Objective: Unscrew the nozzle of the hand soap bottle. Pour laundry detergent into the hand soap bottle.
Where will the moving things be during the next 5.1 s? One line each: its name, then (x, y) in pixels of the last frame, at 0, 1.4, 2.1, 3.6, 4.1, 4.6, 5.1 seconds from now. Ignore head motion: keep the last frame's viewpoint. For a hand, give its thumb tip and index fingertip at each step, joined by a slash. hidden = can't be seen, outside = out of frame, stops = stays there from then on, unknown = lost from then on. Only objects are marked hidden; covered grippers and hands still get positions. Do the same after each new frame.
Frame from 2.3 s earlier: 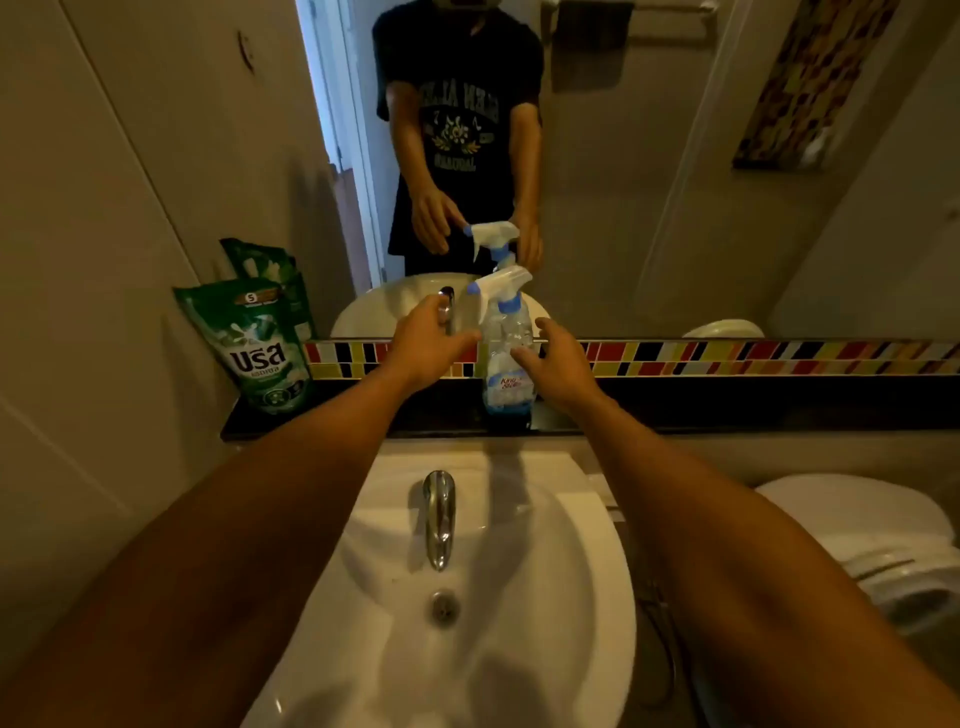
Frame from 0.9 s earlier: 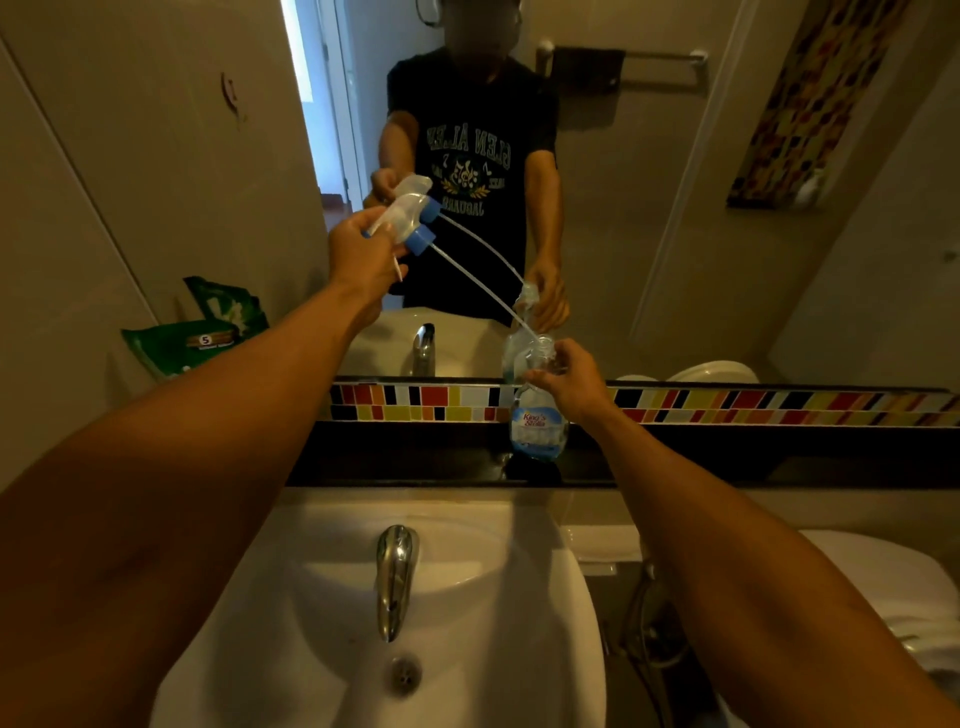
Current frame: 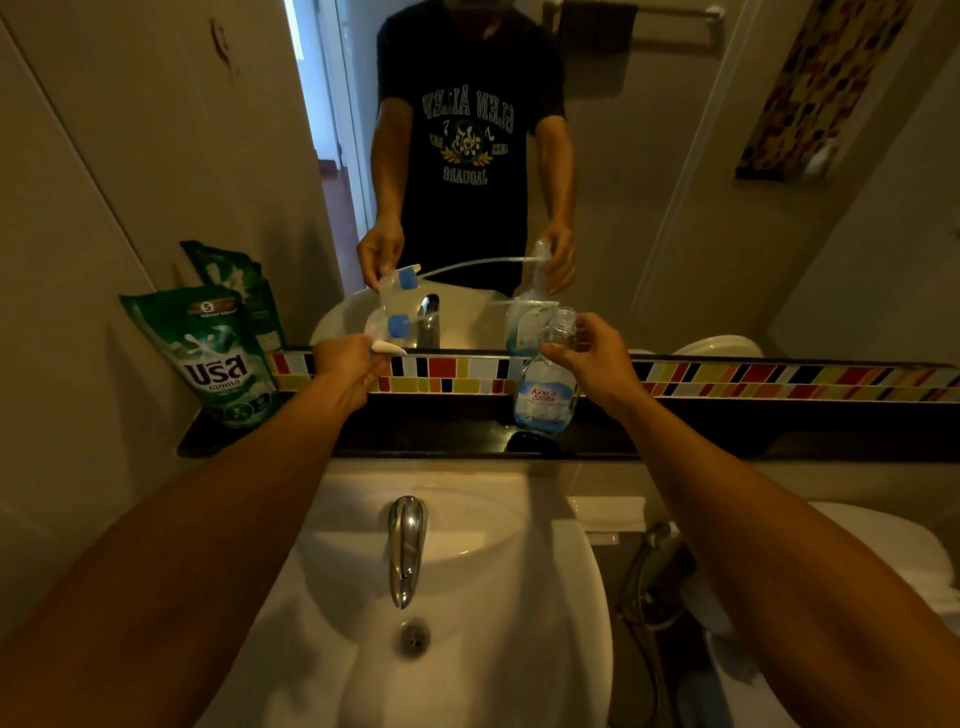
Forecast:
clear spray bottle with blue label: (547, 384) (477, 382) stops
white and blue spray nozzle with tube: (386, 329) (402, 405) (397, 402) hidden hidden hidden hidden
green laundry detergent pouch: (207, 357) (207, 357) (207, 357) (296, 346) (388, 335) (399, 346) (395, 340)
left hand: (373, 344)/(375, 339) (396, 420)/(390, 412) (219, 409)/(210, 390) (253, 324)/(263, 320) (353, 291)/(361, 287) (372, 294)/(370, 271) (372, 279)/(379, 260)
right hand: (547, 347)/(557, 327) (486, 370)/(504, 339) (325, 383)/(322, 365) (359, 336)/(352, 339) (386, 364)/(444, 320) (401, 364)/(463, 333) (402, 361)/(455, 329)

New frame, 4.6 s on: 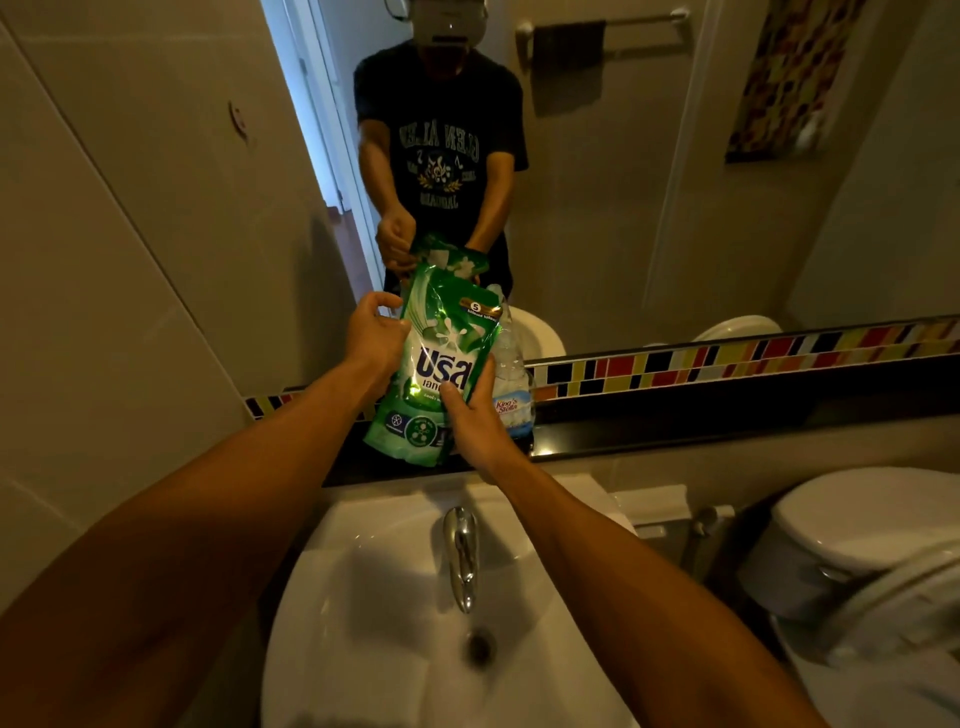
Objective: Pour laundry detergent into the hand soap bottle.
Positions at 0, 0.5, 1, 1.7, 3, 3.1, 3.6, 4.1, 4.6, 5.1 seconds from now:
green laundry detergent pouch: (437, 365) (430, 361) (429, 354) (427, 351) (420, 346) stops
left hand: (404, 323)/(400, 303) (402, 310)/(407, 293) (411, 300)/(412, 284) (414, 297)/(416, 279) (409, 290)/(416, 271) (407, 290)/(414, 272) (406, 286)/(411, 269) (408, 285)/(412, 266) stops
right hand: (439, 382)/(490, 347) (439, 379)/(482, 344) (438, 372)/(484, 340) (437, 369)/(481, 339) (430, 364)/(469, 335) (429, 365)/(467, 334) (422, 362)/(457, 330) stops

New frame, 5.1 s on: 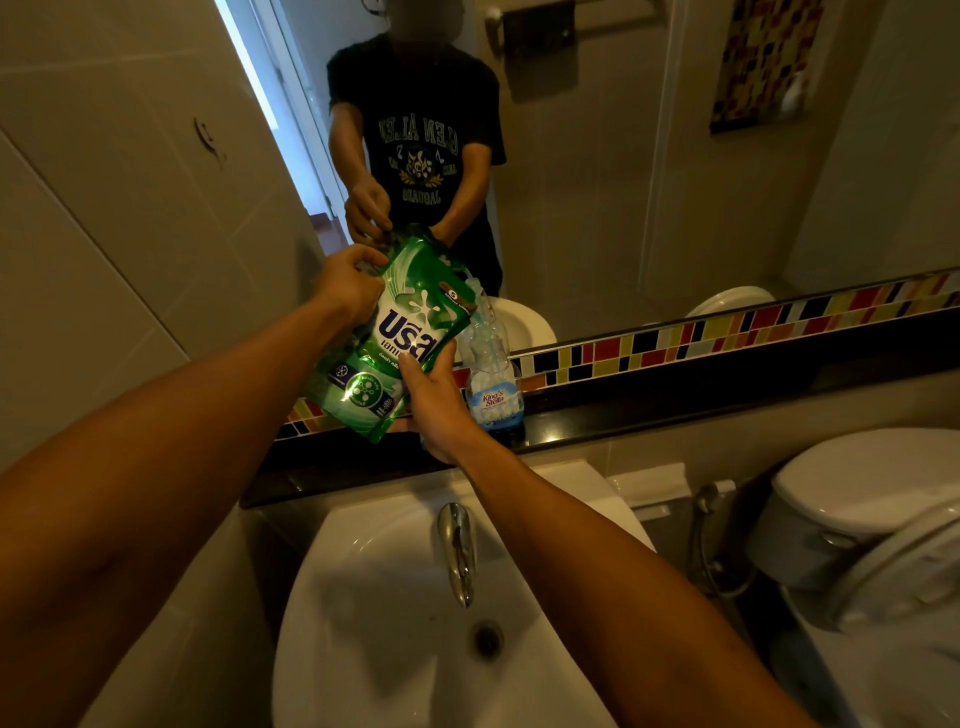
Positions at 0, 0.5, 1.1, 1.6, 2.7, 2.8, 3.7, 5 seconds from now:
green laundry detergent pouch: (391, 339) (391, 339) (389, 338) (391, 338) (400, 342) (409, 349) (414, 397) (254, 415)
left hand: (379, 281)/(383, 262) (378, 282)/(383, 262) (379, 281)/(383, 260) (380, 279)/(384, 258) (381, 287)/(384, 267) (384, 298)/(386, 277) (373, 376)/(381, 369) (216, 430)/(211, 423)
right hand: (400, 357)/(432, 325) (400, 358)/(430, 327) (398, 357)/(427, 325) (397, 356)/(426, 323) (406, 361)/(442, 332) (413, 368)/(447, 337) (453, 387)/(453, 380) (299, 386)/(290, 392)

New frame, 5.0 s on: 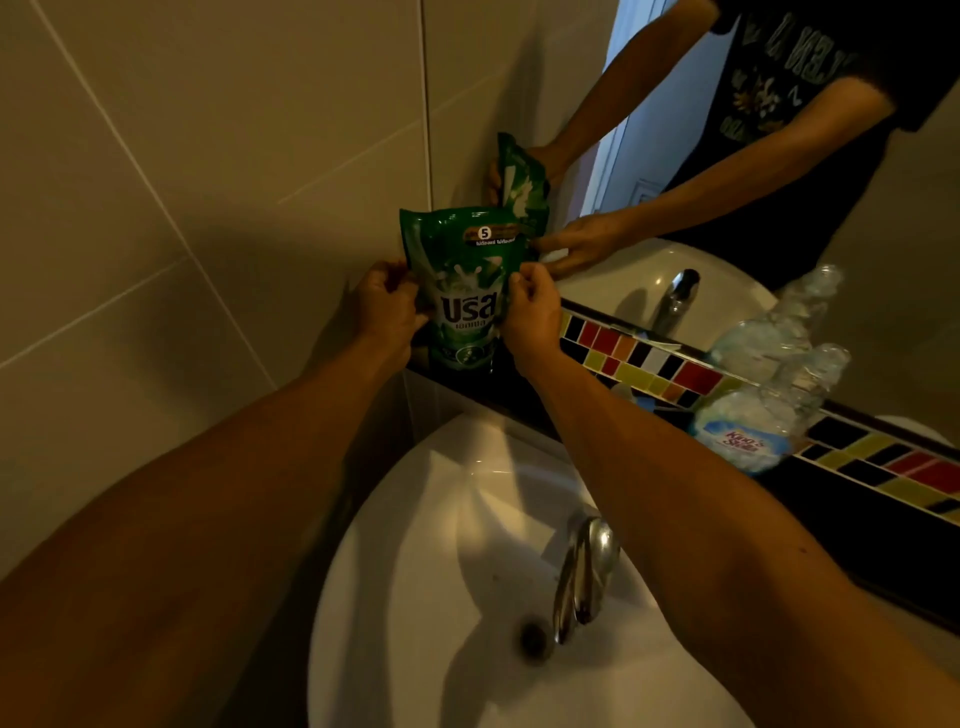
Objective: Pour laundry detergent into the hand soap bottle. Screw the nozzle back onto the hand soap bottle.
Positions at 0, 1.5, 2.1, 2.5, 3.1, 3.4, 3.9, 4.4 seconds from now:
clear spray bottle with blue label: (758, 420) (750, 425) (787, 436) (863, 501) (889, 591) (864, 598) (822, 575) (786, 558)
white and blue spray nozzle with tube: (642, 402) (638, 410) (628, 394) (610, 330) (654, 238) (669, 246) (844, 280) (884, 369)
left hand: (417, 279)/(417, 269) (643, 397)/(631, 410) (634, 407)/(622, 389) (620, 336)/(606, 321) (659, 251)/(661, 229) (678, 261)/(673, 220) (837, 319)/(861, 239) (853, 408)/(915, 335)
right hand: (521, 279)/(508, 280) (785, 410)/(822, 369) (828, 411)/(841, 378) (926, 461)/(934, 426) (917, 541)/(924, 496) (883, 547)/(892, 489) (843, 517)/(851, 472) (808, 501)/(818, 455)

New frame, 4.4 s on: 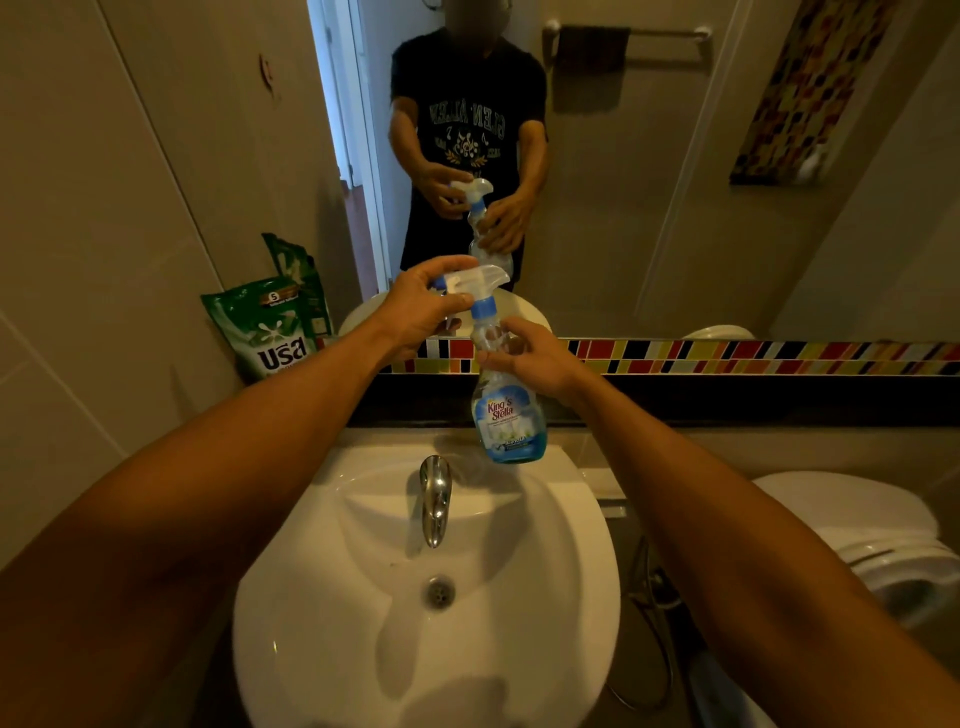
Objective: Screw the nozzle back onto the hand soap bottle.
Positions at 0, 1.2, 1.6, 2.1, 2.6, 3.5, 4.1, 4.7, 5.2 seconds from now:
clear spray bottle with blue label: (506, 402) (478, 397) stops
white and blue spray nozzle with tube: (474, 284) (450, 274) stops
left hand: (470, 304)/(476, 265) (459, 297)/(448, 258) (455, 294)/(441, 254) stops
right hand: (479, 356)/(481, 337) (453, 348)/(456, 329) (447, 343)/(452, 327) (448, 338)/(450, 321) (455, 336)/(455, 319) (453, 331)/(455, 314) (453, 337)/(454, 319) stops

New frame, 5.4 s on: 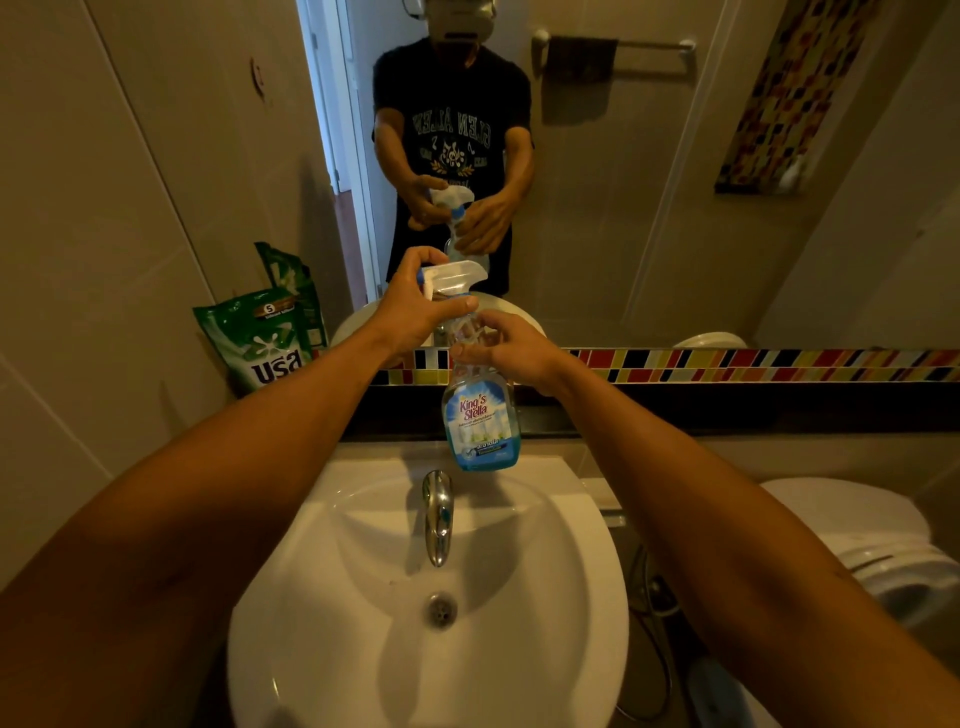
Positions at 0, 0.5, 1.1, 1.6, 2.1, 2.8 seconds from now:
clear spray bottle with blue label: (478, 407) (476, 409) (473, 416) (489, 395) (505, 366) (525, 363)
white and blue spray nozzle with tube: (453, 279) (449, 279) (452, 285) (475, 287) (508, 289) (529, 296)
left hand: (471, 303)/(445, 263) (472, 300)/(444, 263) (468, 309)/(450, 269) (468, 304)/(440, 269) (486, 385)/(494, 370) (512, 385)/(513, 367)
right hand: (458, 350)/(459, 332) (453, 351)/(454, 334) (455, 359)/(450, 340) (476, 356)/(474, 336) (498, 338)/(499, 312) (523, 337)/(525, 316)

